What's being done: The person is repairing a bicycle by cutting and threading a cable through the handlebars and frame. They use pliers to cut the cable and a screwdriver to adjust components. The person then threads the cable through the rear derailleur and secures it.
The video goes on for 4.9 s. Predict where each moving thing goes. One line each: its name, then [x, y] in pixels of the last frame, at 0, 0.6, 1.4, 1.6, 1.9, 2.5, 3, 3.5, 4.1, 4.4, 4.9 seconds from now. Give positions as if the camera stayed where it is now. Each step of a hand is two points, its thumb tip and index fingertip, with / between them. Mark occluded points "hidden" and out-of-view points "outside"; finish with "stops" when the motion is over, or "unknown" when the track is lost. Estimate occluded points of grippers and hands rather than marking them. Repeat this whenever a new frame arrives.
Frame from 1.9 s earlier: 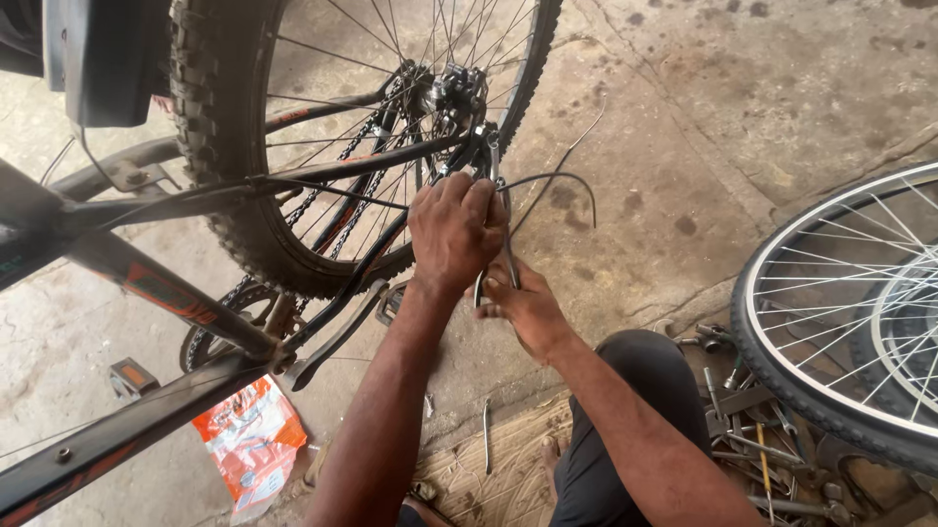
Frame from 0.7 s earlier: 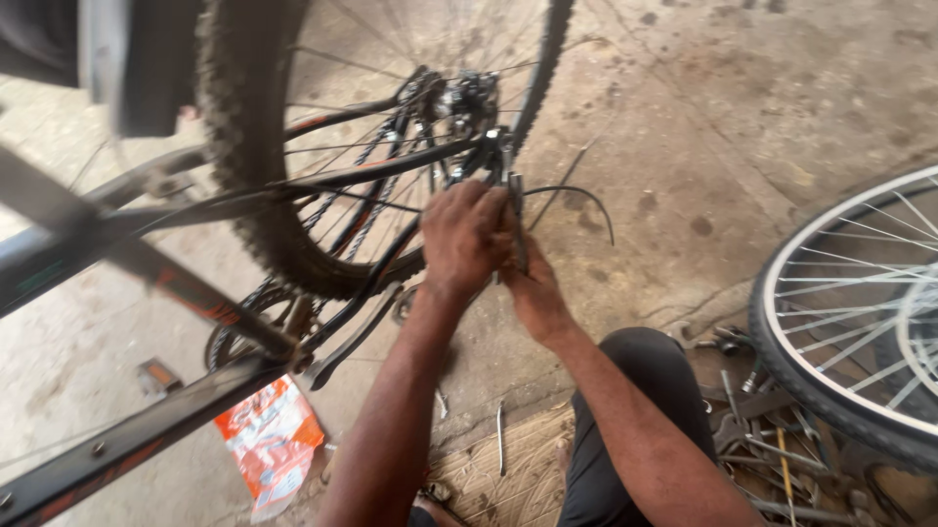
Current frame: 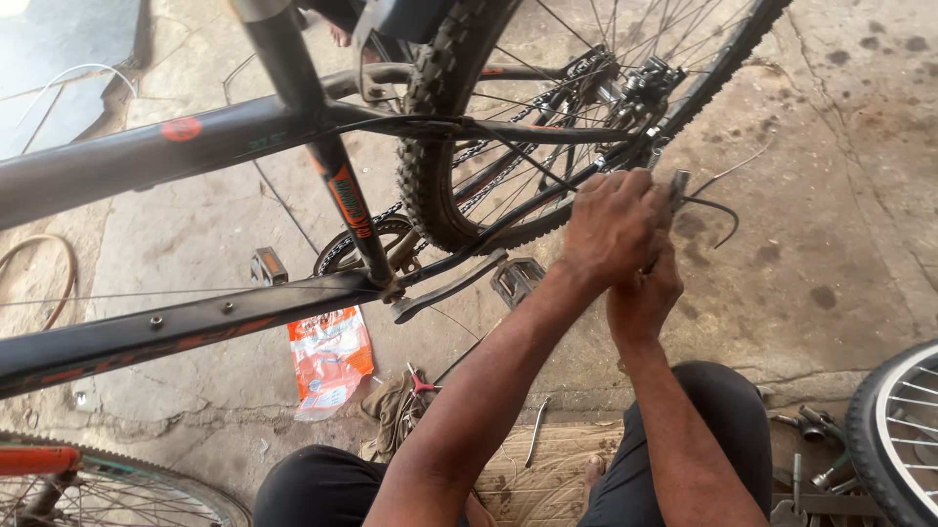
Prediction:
metal pliers: [674, 198] [667, 202] [648, 230] [651, 229] [648, 230] [656, 259] [673, 269] [660, 251] [732, 233] [645, 233] [627, 226]
black cable housing: [703, 202] [700, 210] [695, 208] [703, 208] [703, 209] [649, 196] [662, 209] [678, 224] [667, 183] [657, 181] [589, 213]
left hand: [662, 215]/[658, 195] [658, 217]/[655, 207] [647, 191]/[646, 187] [654, 191]/[652, 184] [653, 191]/[651, 184] [650, 197]/[650, 196] [678, 254]/[683, 252] [641, 261]/[657, 257] [504, 315]/[517, 314] [513, 324]/[519, 316] [471, 324]/[478, 309]
right hand: [624, 241]/[631, 248] [604, 249]/[608, 244] [609, 253]/[603, 235] [617, 252]/[604, 247] [616, 251]/[605, 250] [647, 284]/[614, 273] [651, 268]/[639, 280] [644, 258]/[640, 242] [708, 222]/[716, 217] [634, 218]/[636, 216] [617, 207]/[616, 210]

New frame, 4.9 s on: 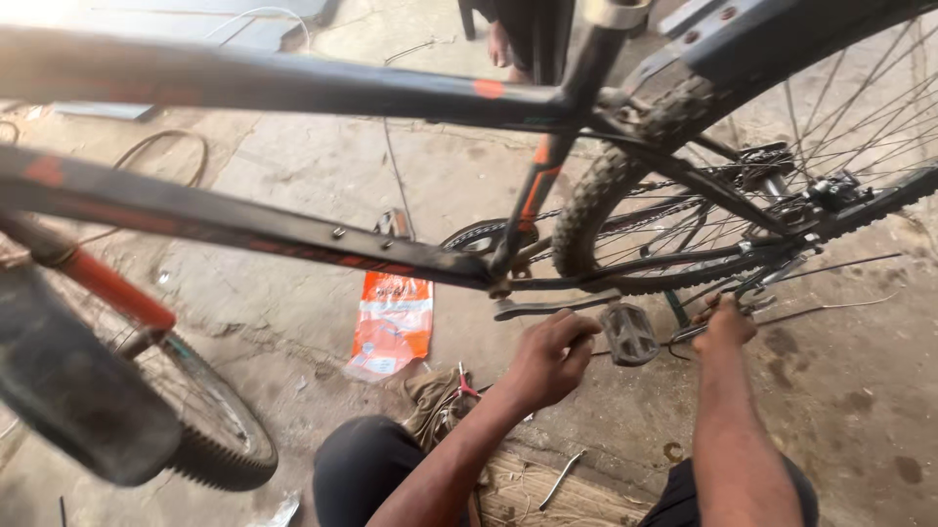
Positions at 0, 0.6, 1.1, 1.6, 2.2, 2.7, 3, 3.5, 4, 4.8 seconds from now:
metal pliers: [725, 315] [718, 316] [846, 336] [560, 400] [536, 221] [519, 192] [513, 185] [542, 344] [670, 307] [840, 302]
black cable housing: [747, 283] [659, 330] [590, 314] [460, 314] [413, 189] [369, 175] [363, 171] [398, 262] [583, 316] [562, 314]
left hand: [585, 342]/[595, 332] [551, 337]/[558, 326] [469, 285]/[475, 276] [354, 230]/[400, 188] [124, 115]/[168, 127] [101, 126]/[98, 87] [109, 123]/[106, 96] [304, 178]/[317, 161] [570, 341]/[571, 323] [555, 331]/[552, 326]
right hand: [722, 293]/[720, 296] [715, 292]/[713, 294] [836, 313]/[844, 317] [526, 373]/[530, 365] [491, 230]/[486, 219] [472, 210]/[464, 196] [467, 205]/[462, 194] [503, 345]/[498, 336] [625, 305]/[614, 301] [726, 256]/[713, 276]

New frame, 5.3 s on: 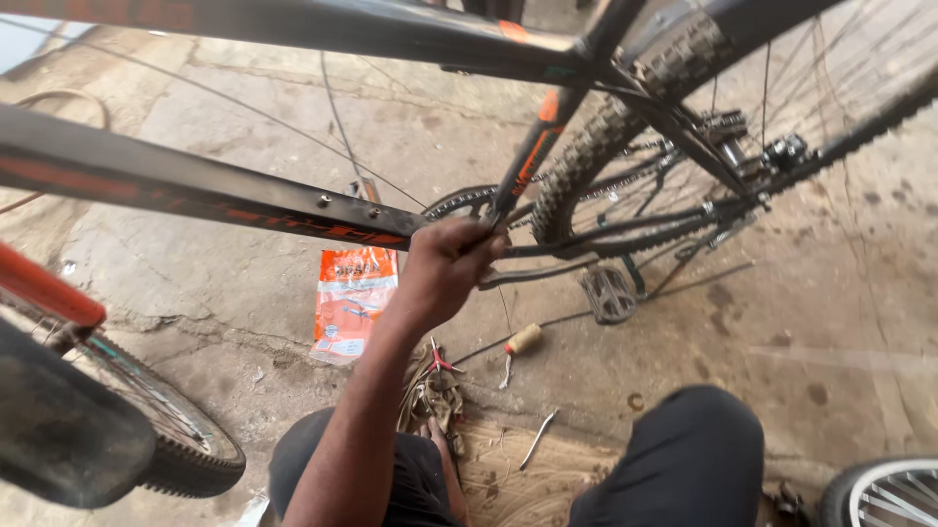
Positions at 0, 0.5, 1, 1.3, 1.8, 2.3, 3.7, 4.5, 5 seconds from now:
metal pliers: [666, 234] [499, 217] [433, 127] [412, 133] [436, 114] [512, 107] [512, 83] [563, 279] [612, 305]
black cable housing: [491, 234] [423, 222] [343, 117] [326, 124] [326, 109] [377, 79] [409, 64] [447, 228] [566, 281]
left hand: [499, 240]/[499, 239] [251, 100]/[274, 85] [90, 29]/[116, 38] [33, 27]/[41, 26] [44, 39]/[40, 8] [19, 43]/[13, 0] [37, 40]/[30, 17] [367, 191]/[325, 153] [562, 289]/[566, 278]
right hand: [671, 199]/[666, 195] [456, 240]/[446, 230] [390, 145]/[398, 147] [373, 150]/[381, 152] [389, 140]/[397, 135] [459, 111]/[466, 113] [473, 75]/[497, 107] [524, 245]/[544, 251] [571, 282]/[597, 283]

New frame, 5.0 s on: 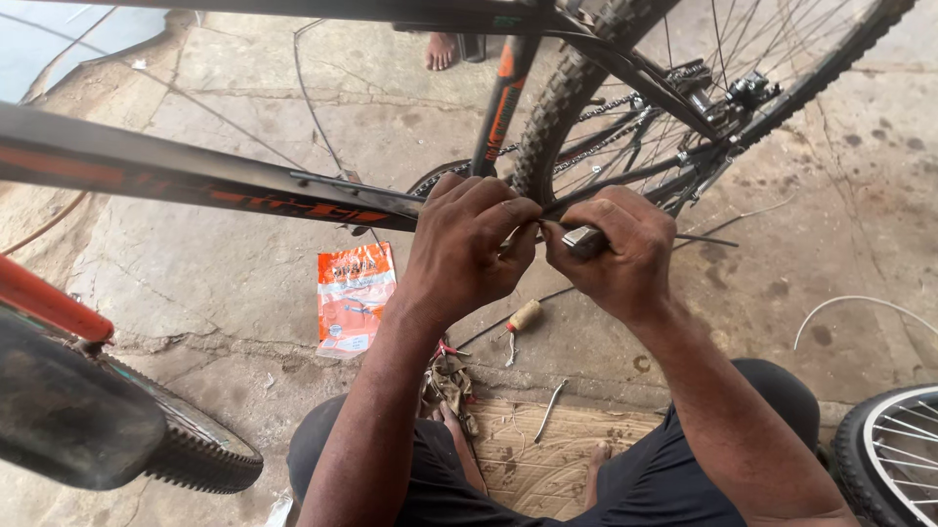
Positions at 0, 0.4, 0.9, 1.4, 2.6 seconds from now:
metal pliers: [583, 240] [639, 231] [566, 341] [565, 281] [575, 268]
black cable housing: [536, 221] [554, 220] [573, 221] [582, 224] [571, 236]
left hand: [532, 227]/[533, 214] [537, 223]/[536, 221] [558, 225]/[558, 224] [564, 229]/[562, 226] [572, 244]/[568, 238]
right hand: [543, 224]/[567, 221] [613, 227]/[615, 220] [551, 346]/[541, 327] [553, 316]/[542, 293] [547, 297]/[557, 267]

